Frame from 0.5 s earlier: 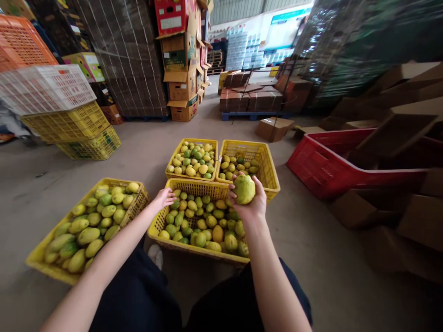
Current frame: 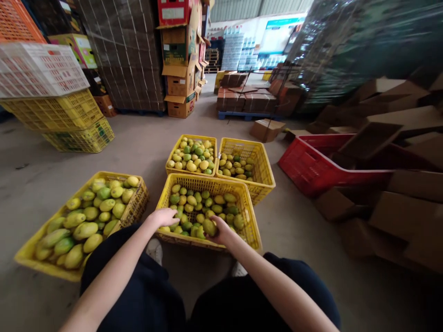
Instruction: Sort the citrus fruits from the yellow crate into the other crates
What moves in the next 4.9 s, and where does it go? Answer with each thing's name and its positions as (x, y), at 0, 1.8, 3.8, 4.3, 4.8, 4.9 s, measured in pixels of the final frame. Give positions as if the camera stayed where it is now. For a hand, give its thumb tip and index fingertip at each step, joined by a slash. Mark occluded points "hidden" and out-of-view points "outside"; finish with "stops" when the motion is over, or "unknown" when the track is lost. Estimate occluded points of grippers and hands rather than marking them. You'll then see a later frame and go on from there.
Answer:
large pale yellow citrus: hidden hidden hidden hidden (193, 211) (193, 200)
left hand: (179, 220)/(177, 217) (189, 203)/(190, 198) unknown
right hand: (211, 212)/(210, 212) (237, 183)/(234, 177) (243, 181)/(241, 182) (244, 181)/(242, 183) (239, 175)/(236, 177) (239, 174)/(237, 176)

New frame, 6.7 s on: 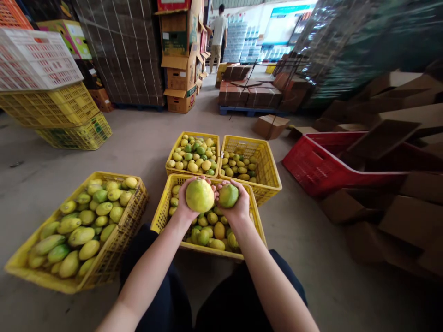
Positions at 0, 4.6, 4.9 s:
large pale yellow citrus: (199, 196) (181, 193) (187, 197)
left hand: (195, 178)/(201, 179) (170, 184)/(181, 178) (177, 184)/(185, 180)
right hand: (230, 180)/(227, 184) (277, 198)/(258, 199) (217, 189)/(216, 191)

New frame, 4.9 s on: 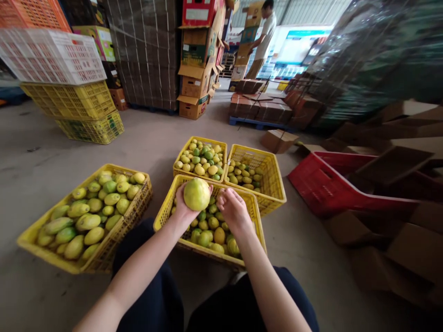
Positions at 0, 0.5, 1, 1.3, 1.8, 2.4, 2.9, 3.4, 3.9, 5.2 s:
large pale yellow citrus: (197, 195) (205, 195) (201, 195) (196, 195) (209, 203) (229, 191) (236, 194) (233, 190) stops
small yellow and green citrus: hidden hidden (209, 182) (205, 180) (198, 182) (191, 179) (192, 182) (198, 185) (200, 183) (209, 183)
left hand: (189, 181)/(197, 179) (198, 182)/(206, 182) (196, 179)/(206, 173) (191, 177)/(200, 172) (206, 183)/(200, 173) (183, 169)/(196, 168) (191, 177)/(197, 168) (194, 179)/(201, 177) (194, 178)/(207, 183) (202, 181)/(203, 178)
right hand: (228, 189)/(227, 191) (237, 188)/(228, 188) (238, 200)/(239, 197) (237, 203)/(238, 199) (201, 213)/(209, 187) (243, 183)/(229, 180) (248, 185)/(235, 181) (242, 188)/(231, 182) (239, 184)/(230, 183) (236, 200)/(241, 182)

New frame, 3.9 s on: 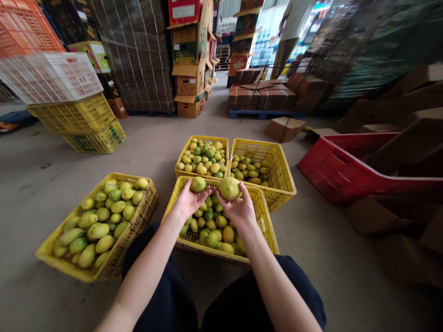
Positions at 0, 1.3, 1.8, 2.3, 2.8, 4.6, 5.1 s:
large pale yellow citrus: (229, 188) (229, 187) (220, 189) (228, 193) (234, 195) (261, 200) (256, 199)
small yellow and green citrus: (198, 184) (205, 184) (199, 188) (207, 188) (198, 187) (205, 170) hidden
left hand: (192, 180)/(205, 183) (199, 183)/(199, 179) (206, 187)/(206, 185) (207, 184)/(208, 182) (193, 174)/(203, 183) (207, 161)/(205, 162) (210, 168)/(208, 169)
right hand: (237, 181)/(229, 181) (234, 199)/(239, 180) (230, 190)/(226, 183) (238, 184)/(228, 183) (246, 184)/(233, 184) (268, 193)/(260, 187) (263, 191)/(257, 187)

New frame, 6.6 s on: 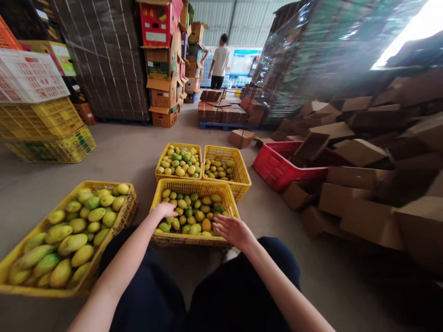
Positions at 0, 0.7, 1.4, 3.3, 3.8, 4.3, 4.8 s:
small dark green citrus: hidden hidden hidden (161, 202) (171, 199) (184, 198) (185, 201)
orange-yellow citrus: (206, 225) (206, 225) (206, 225) hidden (200, 200) (217, 197) (207, 204)
left hand: (177, 215)/(175, 212) (153, 229)/(150, 222) (177, 216)/(176, 213) (160, 194)/(162, 193) (171, 189)/(171, 190) (182, 189)/(184, 188) (179, 195)/(184, 192)
right hand: (225, 220)/(217, 216) (230, 240)/(225, 238) (223, 190)/(221, 189) unknown

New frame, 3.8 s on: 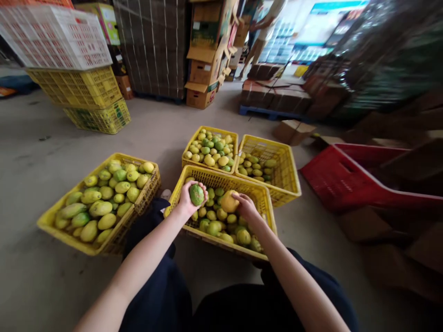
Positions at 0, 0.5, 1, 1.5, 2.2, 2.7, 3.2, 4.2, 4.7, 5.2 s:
small dark green citrus: (197, 195) (212, 198) (212, 200) (217, 198) (238, 227) (237, 213) (236, 212) (221, 208) (217, 211) (216, 213)
orange-yellow citrus: (230, 201) (261, 210) (242, 213) (246, 215) (269, 228) (270, 229) (265, 223) (251, 220) (248, 222) (250, 228)
left hand: (198, 182)/(198, 184) (213, 186)/(215, 186) (207, 191)/(212, 189) (210, 190)/(219, 195) (243, 245)/(243, 216) (244, 228)/(239, 203) (242, 221)/(236, 200) (220, 200)/(219, 201) (213, 202)/(219, 202) (215, 200)/(220, 202)
right hand: (232, 194)/(232, 196) (268, 198)/(253, 193) (249, 204)/(242, 205) (251, 206)/(251, 206) (252, 225)/(260, 210) (252, 224)/(262, 211) (263, 213)/(264, 203) (257, 210)/(255, 212) (253, 211)/(251, 213) (259, 213)/(249, 210)

